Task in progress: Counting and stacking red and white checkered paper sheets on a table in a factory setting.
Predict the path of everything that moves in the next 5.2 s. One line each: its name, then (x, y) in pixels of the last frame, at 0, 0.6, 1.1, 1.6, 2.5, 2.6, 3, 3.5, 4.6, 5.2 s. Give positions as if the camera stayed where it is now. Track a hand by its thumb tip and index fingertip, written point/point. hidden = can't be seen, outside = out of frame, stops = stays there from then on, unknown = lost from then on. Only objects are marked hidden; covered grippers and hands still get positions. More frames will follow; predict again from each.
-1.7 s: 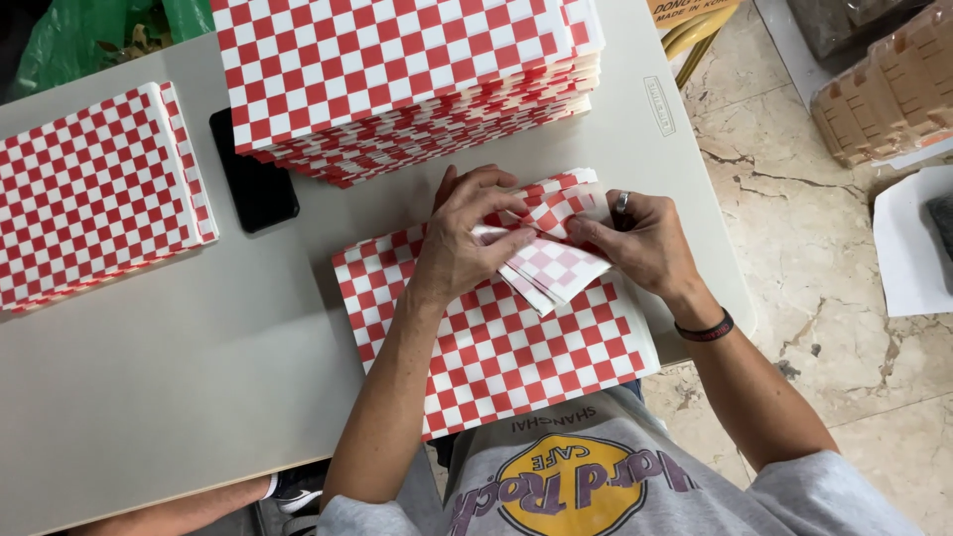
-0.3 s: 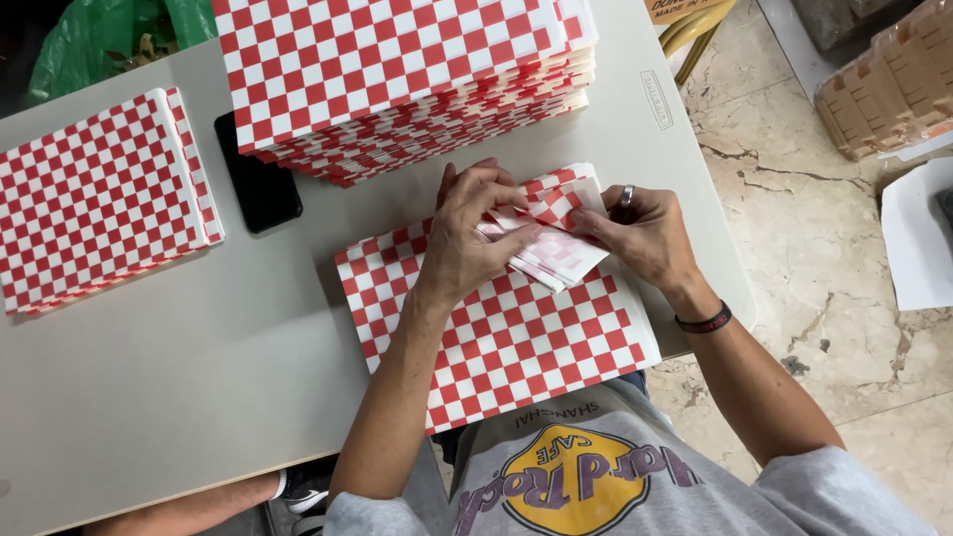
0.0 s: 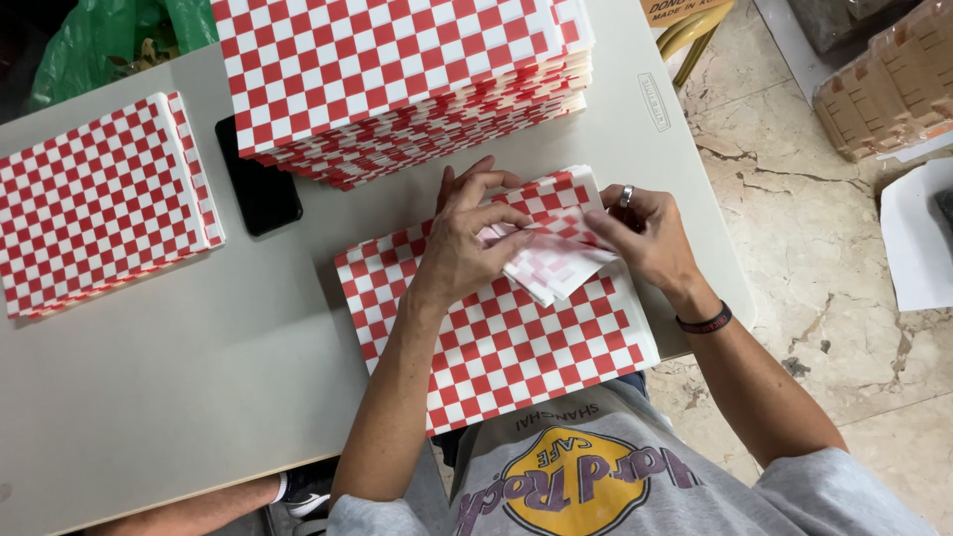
thin batch of red and white checkered sheets: (496, 313) (496, 314) (496, 312) (497, 314) (497, 316) (497, 313) (495, 311) (500, 311) (507, 338) (483, 328)
left hand: (527, 238)/(524, 230) (535, 235)/(522, 211) (529, 230)/(520, 248) (531, 236)/(523, 227) (525, 241)/(522, 236) (522, 236)/(521, 231) (510, 222)/(513, 168) (444, 268)/(399, 210) (332, 406)/(302, 380) (330, 360)/(327, 328)
right hand: (571, 213)/(576, 220) (572, 220)/(585, 230) (578, 210)/(581, 219) (573, 218)/(582, 228) (578, 215)/(579, 221) (574, 215)/(576, 225) (586, 230)/(583, 210) (572, 228)/(587, 201) (712, 284)/(720, 249) (588, 217)/(583, 210)

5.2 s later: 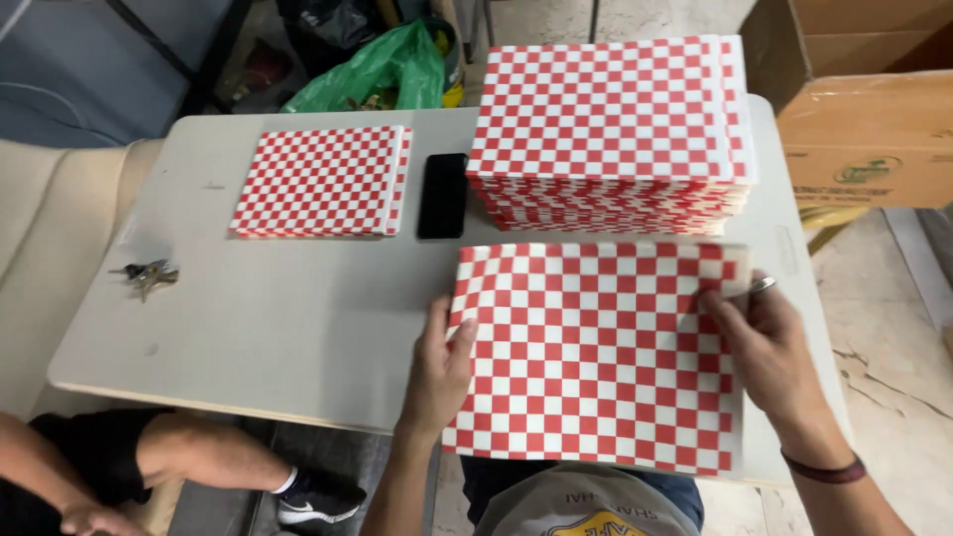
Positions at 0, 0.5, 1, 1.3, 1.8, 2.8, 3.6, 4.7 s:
thin batch of red and white checkered sheets: (596, 353) (579, 366) (586, 358) (583, 358) (585, 355) (566, 352) (597, 320) (573, 346)
left hand: (474, 325)/(471, 307) (501, 292)/(487, 225) (551, 297)/(551, 296) (554, 297)/(551, 297) (544, 286)/(562, 272) (465, 335)/(459, 324) (477, 363)/(470, 340) (493, 333)/(453, 289)
right hand: (714, 296)/(707, 293) (666, 306)/(671, 305) (680, 316)/(677, 302) (684, 328)/(678, 310) (659, 372)/(669, 377) (662, 344)/(684, 342) (719, 362)/(735, 333) (673, 356)/(675, 363)

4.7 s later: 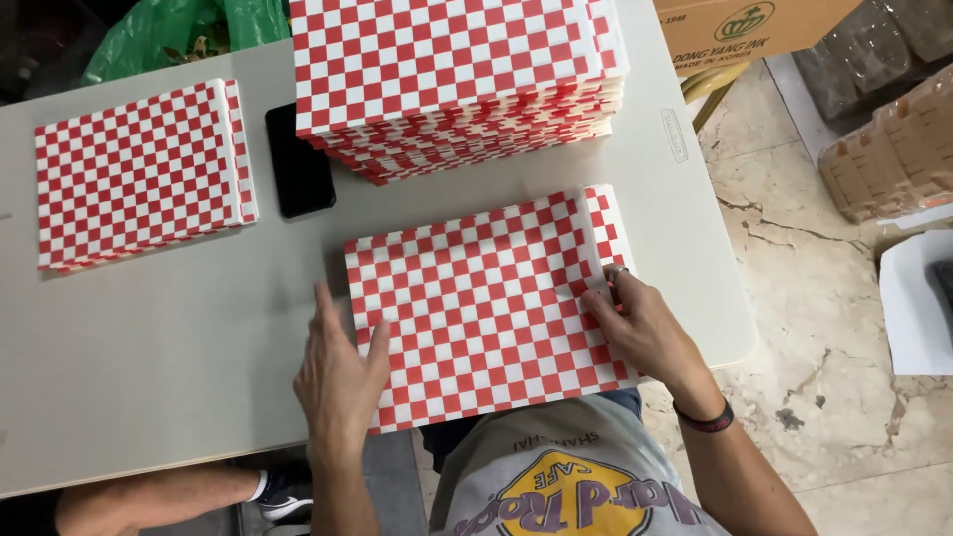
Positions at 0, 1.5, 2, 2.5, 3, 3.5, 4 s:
thin batch of red and white checkered sheets: (481, 308) (504, 304) (493, 314) (499, 305) (492, 313) (487, 301) (478, 300)
left hand: (390, 321)/(333, 282) (507, 227)/(516, 222) (516, 230)/(521, 221) (522, 230)/(530, 208) (516, 228)/(525, 222) (522, 235)/(528, 232) (515, 236)/(516, 243)
right hand: (583, 291)/(588, 294) (644, 205)/(638, 189) outside/(514, 4) (527, 1)/(524, 27) (579, 14)/outside (634, 87)/outside outside

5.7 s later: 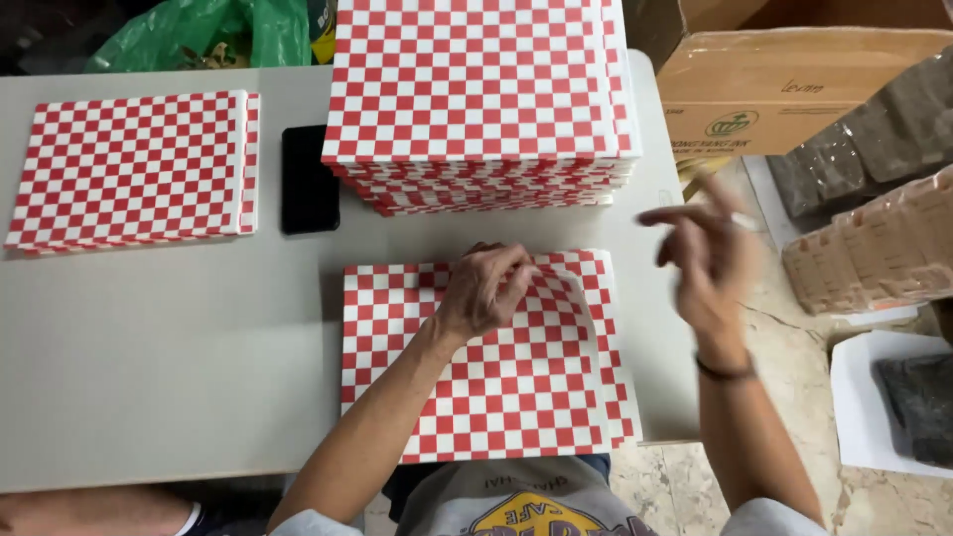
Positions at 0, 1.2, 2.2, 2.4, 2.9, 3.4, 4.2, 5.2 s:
thin batch of red and white checkered sheets: (471, 362) (479, 354) (497, 352) (497, 345) (507, 350) (501, 355) (489, 359) (497, 351)
left hand: (523, 273)/(525, 282) (540, 281)/(553, 255) (547, 250)/(545, 261) (555, 258)/(554, 253) (548, 242)/(556, 252) (545, 249)/(532, 281) (550, 261)/(544, 278) (550, 266)/(534, 286)
right hand: (703, 239)/(677, 201) (634, 276)/(624, 240) (626, 286)/(619, 248) (621, 286)/(620, 246) (602, 299)/(598, 269) (624, 294)/(598, 263) (630, 293)/(615, 256) (641, 284)/(641, 240)

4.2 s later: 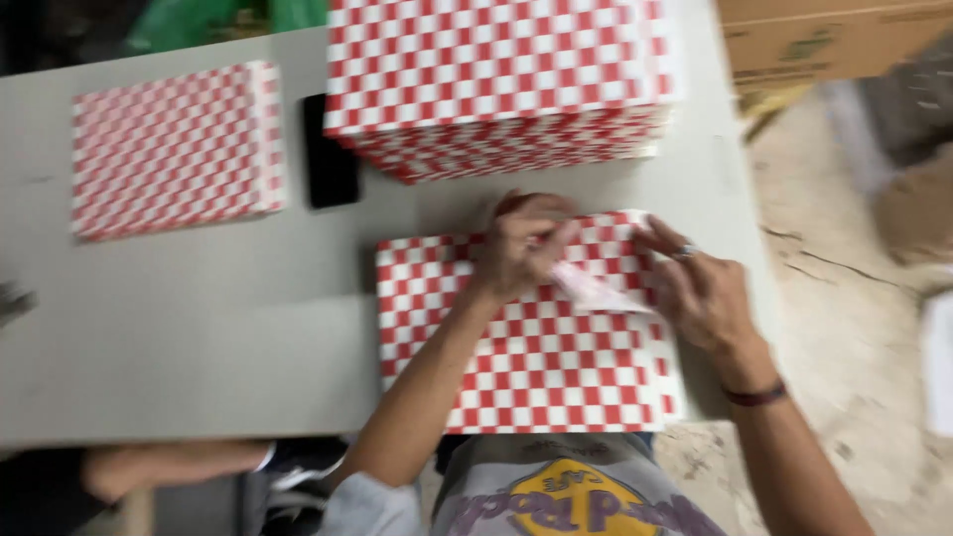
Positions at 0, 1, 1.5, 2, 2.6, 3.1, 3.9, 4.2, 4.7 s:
left hand: (578, 230)/(572, 249) (577, 236)/(561, 258) (580, 233)/(564, 258) (569, 225)/(560, 240) (572, 242)/(545, 261) (573, 232)/(557, 259) (569, 217)/(557, 255) (565, 210)/(556, 251) (574, 233)/(559, 249)
right hand: (667, 264)/(652, 222) (679, 255)/(681, 204) (636, 266)/(644, 273) (650, 274)/(632, 264) (669, 267)/(639, 227) (673, 266)/(644, 217) (679, 261)/(650, 213) (638, 269)/(624, 253) (631, 253)/(637, 269)

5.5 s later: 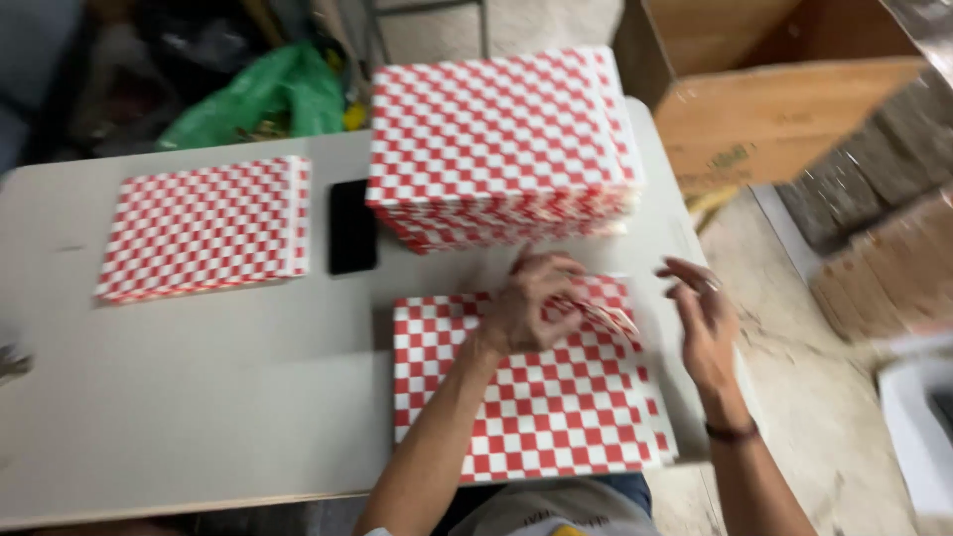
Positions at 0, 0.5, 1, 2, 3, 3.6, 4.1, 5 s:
thin batch of red and white checkered sheets: (521, 384) (520, 364) (538, 377) (547, 369) (525, 93) (518, 124) (519, 117) (519, 173)
left hand: (584, 314)/(579, 303) (508, 327)/(478, 277) (447, 383)/(388, 354) (426, 404)/(420, 377) (428, 75)/(415, 82) (418, 109)/(388, 102) (433, 201)/(429, 170) (429, 410)/(400, 387)
right hand: (656, 291)/(654, 268) (603, 336)/(609, 332) (594, 339)/(604, 356) (663, 373)/(657, 349) (614, 55)/(623, 57) (601, 86)/(615, 94) (613, 100)/(624, 98) (668, 374)/(665, 348)

